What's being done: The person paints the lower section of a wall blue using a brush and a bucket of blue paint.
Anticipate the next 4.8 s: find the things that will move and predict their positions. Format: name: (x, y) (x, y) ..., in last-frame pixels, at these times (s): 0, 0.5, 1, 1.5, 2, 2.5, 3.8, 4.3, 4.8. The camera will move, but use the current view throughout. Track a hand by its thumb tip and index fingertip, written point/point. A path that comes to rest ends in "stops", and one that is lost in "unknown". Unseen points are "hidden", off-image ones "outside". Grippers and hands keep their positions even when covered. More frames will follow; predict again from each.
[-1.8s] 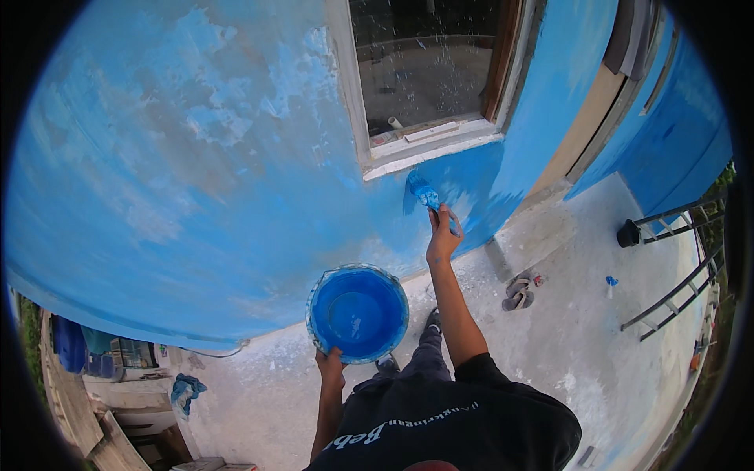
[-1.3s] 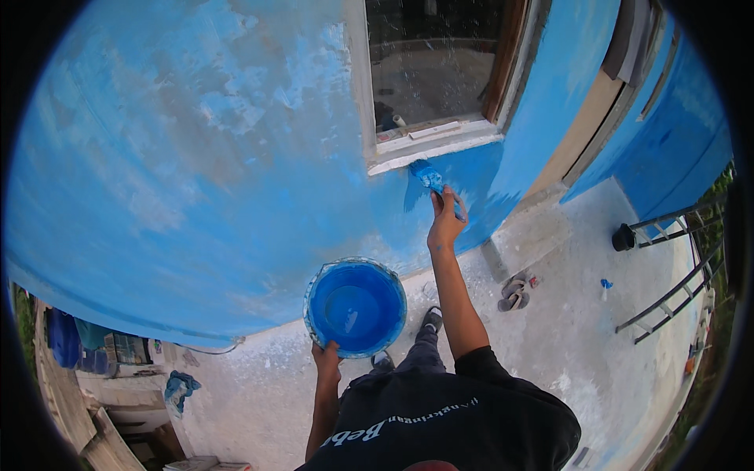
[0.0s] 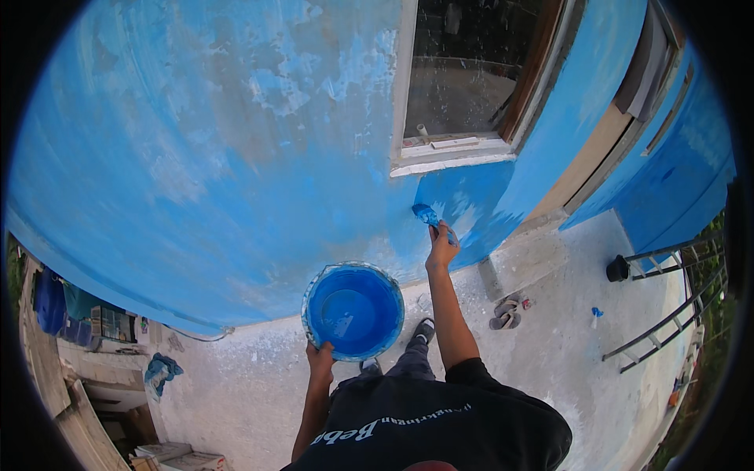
blue paint bucket: (352, 311) (352, 313) (351, 315) (351, 315) (353, 314) (352, 315) (347, 312) (344, 307) (338, 303)
blue paintbrush: (434, 221) (430, 216) (437, 193) (422, 221) (419, 228) (425, 202) (418, 199) (408, 216) (408, 255)
left hand: (331, 345)/(323, 330) (331, 348)/(325, 334) (330, 349)/(323, 335) (330, 349)/(323, 335) (332, 349)/(326, 335) (331, 350)/(324, 335) (332, 349)/(324, 337) (323, 340)/(316, 326) (316, 334)/(307, 321)
right hand: (443, 223)/(441, 222) (443, 222)/(439, 220) (451, 202)/(446, 199) (432, 222)/(429, 221) (430, 229)/(427, 227) (438, 207)/(433, 204) (435, 207)/(429, 202) (422, 221)/(416, 218) (415, 254)/(412, 254)

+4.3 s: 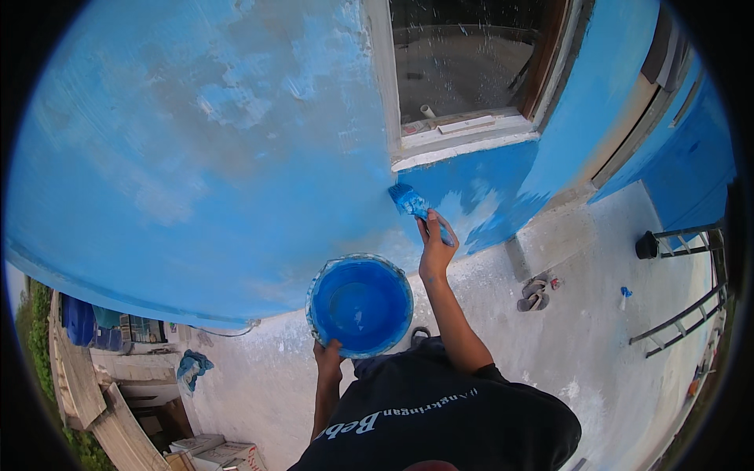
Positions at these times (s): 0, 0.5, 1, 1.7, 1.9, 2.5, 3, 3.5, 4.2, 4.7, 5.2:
blue paintbrush: (419, 210) (426, 247) (430, 233) (435, 242) (434, 229) (426, 244) (420, 250) (414, 278) (417, 243) (420, 240) (426, 258)
right hand: (435, 215)/(430, 211) (433, 245)/(431, 245) (440, 237)/(438, 234) (444, 243)/(443, 241) (444, 233)/(441, 230) (434, 243)/(431, 241) (429, 250)/(428, 250) (429, 284)/(422, 286) (420, 256)/(416, 254) (424, 253)/(418, 255) (427, 262)/(424, 264)

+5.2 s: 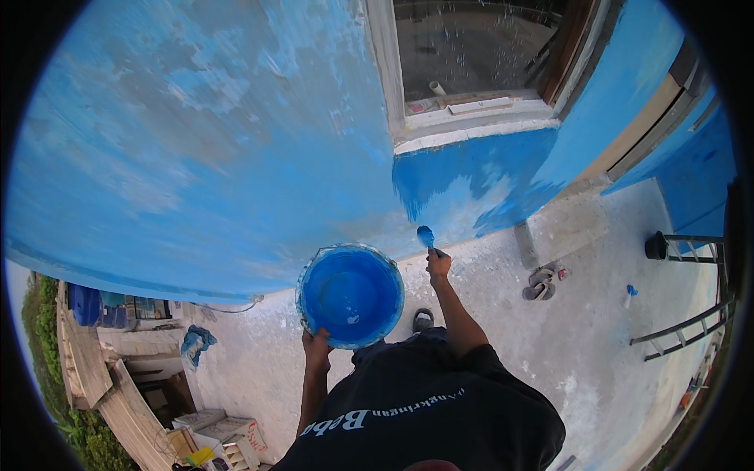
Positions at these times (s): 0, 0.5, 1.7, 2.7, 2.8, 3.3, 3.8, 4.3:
blue paint bucket: (349, 296) (355, 295) (389, 283) (391, 297) (390, 297) (408, 330) (465, 384) (498, 352)
blue paintbrush: (429, 243) (431, 229) (491, 191) (471, 233) (469, 235) (426, 339) (468, 368) (502, 343)
left hand: (327, 331)/(320, 316) (331, 330)/(324, 315) (357, 315)/(353, 300) (365, 329)/(357, 313) (364, 330)/(357, 315) (381, 365)/(375, 347) (435, 410)/(430, 393) (467, 380)/(462, 362)
right hand: (430, 247)/(427, 249) (436, 240)/(432, 236) (492, 207)/(488, 200) (478, 243)/(472, 241) (479, 246)/(471, 244) (434, 345)/(430, 333) (472, 372)/(477, 365) (509, 349)/(510, 344)

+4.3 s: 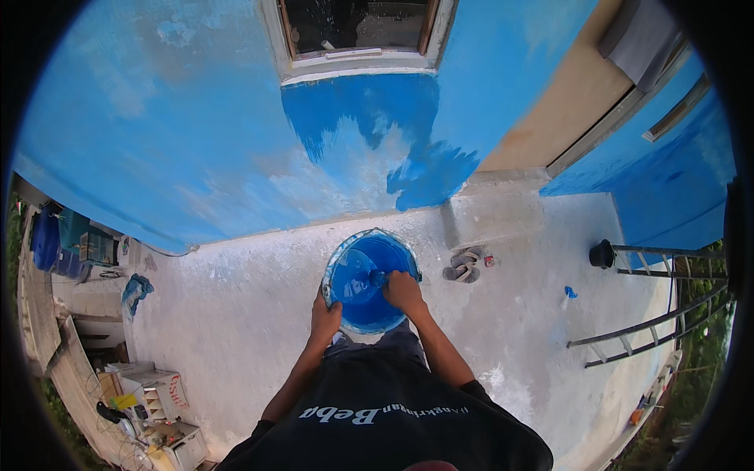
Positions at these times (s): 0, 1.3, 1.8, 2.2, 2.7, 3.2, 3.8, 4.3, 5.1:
blue paint bucket: (371, 281) (404, 228) (414, 240) (418, 251) (411, 243) (434, 229) (471, 251) (434, 226) (430, 226)
blue paintbrush: (381, 279) (402, 226) (417, 236) (417, 246) (425, 237) (443, 229) (478, 238) (469, 171) (466, 165)
left hand: (336, 304)/(333, 284) (372, 252)/(368, 236) (386, 264)/(384, 247) (390, 272)/(388, 256) (384, 259)/(382, 245) (409, 248)/(405, 233) (451, 266)/(447, 256) (415, 239)/(414, 233) (421, 244)/(416, 237)
right hand: (388, 286)/(391, 283) (410, 229)/(405, 222) (425, 242)/(420, 236) (425, 250)/(420, 243) (435, 244)/(430, 237) (453, 233)/(449, 230) (489, 240)/(483, 239) (472, 181)/(469, 178) (470, 173)/(465, 171)

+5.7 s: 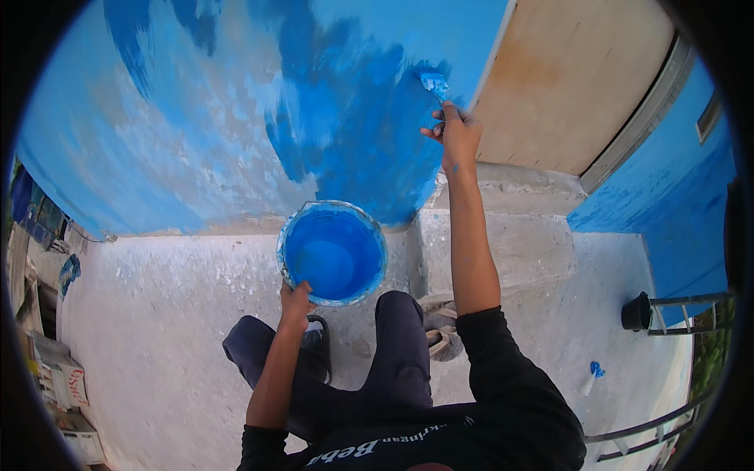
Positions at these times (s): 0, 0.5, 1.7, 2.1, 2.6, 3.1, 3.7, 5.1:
blue paint bucket: (332, 253) (337, 249) (333, 246) (335, 246) (326, 248) (305, 248) (305, 250) (334, 258)
blue paintbrush: (441, 93) (411, 209) (411, 113) (391, 185) (391, 140) (398, 233) (424, 180) (460, 118)
left hand: (308, 287)/(302, 270) (312, 282)/(305, 265) (312, 281)/(303, 263) (310, 281)/(299, 260) (308, 283)/(297, 265) (294, 285)/(283, 274) (295, 284)/(284, 274) (309, 290)/(305, 278)
right hand: (447, 107)/(437, 109) (411, 210)/(406, 213) (416, 128)/(407, 129) (392, 195)/(388, 195) (399, 153)/(393, 153) (399, 231)/(396, 234) (427, 193)/(420, 194) (461, 139)/(451, 137)

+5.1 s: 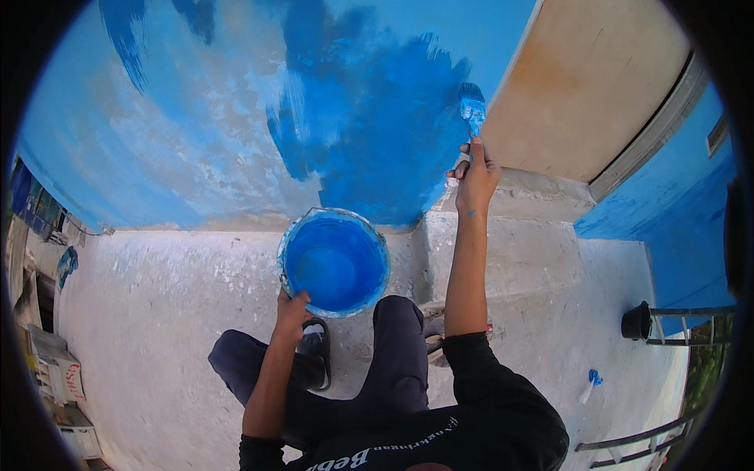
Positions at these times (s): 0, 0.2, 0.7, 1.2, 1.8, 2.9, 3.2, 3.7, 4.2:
blue paint bucket: (333, 263) (338, 260) (337, 263) (333, 261) (316, 251) (264, 268) (259, 284) (251, 295) (254, 293)
blue paintbrush: (475, 120) (453, 159) (472, 112) (436, 183) (387, 192) (340, 128) (344, 181) (350, 156) (350, 119)
left hand: (307, 296)/(302, 282) (309, 294)/(305, 278) (310, 295)/(306, 277) (309, 296)/(303, 276) (296, 293)/(285, 273) (261, 312)/(245, 297) (254, 326)/(239, 311) (249, 336)/(236, 323) (250, 334)/(238, 319)
right hand: (475, 143)/(464, 140) (453, 176)/(446, 175) (474, 135)/(463, 132) (444, 188)/(437, 189) (390, 201)/(387, 201) (343, 148)/(336, 147) (348, 183)/(342, 189) (353, 166)/(347, 168) (349, 140)/(346, 133)

